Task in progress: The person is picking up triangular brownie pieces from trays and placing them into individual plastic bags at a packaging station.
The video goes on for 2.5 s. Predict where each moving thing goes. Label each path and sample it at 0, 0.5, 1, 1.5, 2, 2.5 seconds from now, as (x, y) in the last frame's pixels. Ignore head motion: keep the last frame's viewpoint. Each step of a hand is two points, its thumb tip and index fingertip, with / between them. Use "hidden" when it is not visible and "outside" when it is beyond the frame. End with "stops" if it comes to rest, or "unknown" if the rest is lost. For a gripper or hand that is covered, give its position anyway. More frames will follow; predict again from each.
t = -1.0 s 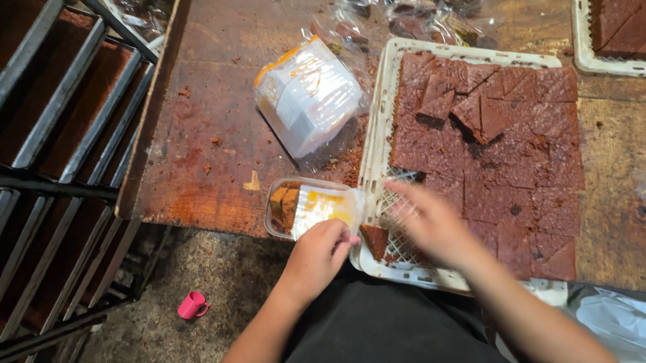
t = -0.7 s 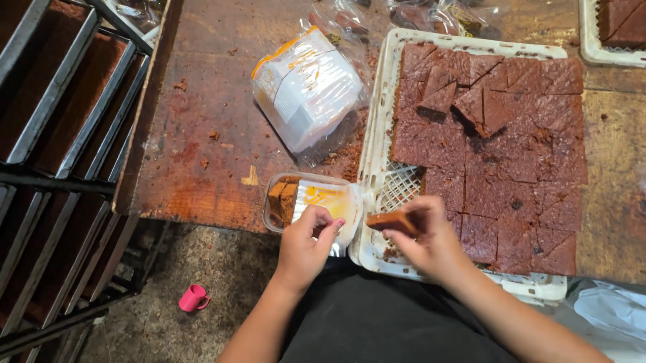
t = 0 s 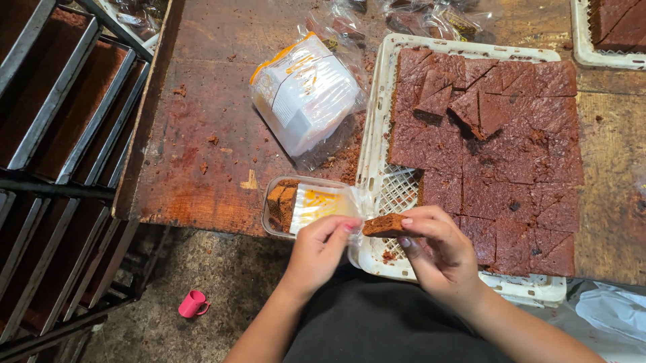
triangular brownie piece: (386, 226) (371, 234) hidden hidden hidden hidden
triangular brownie piece: hidden hidden hidden (411, 212) (396, 240) (410, 222)
triangular brownie piece: (402, 151) (402, 151) (399, 154) (401, 187) stops
left hand: (347, 226)/(357, 224) (353, 243)/(376, 217) (344, 234)/(337, 231) (350, 243)/(338, 225) (347, 227)/(347, 217) (335, 219)/(333, 213)
right hand: (406, 241)/(405, 226) (381, 244)/(373, 220) (386, 180)/(390, 149) (421, 230)/(435, 228) (397, 254)/(388, 219) (407, 232)/(415, 219)

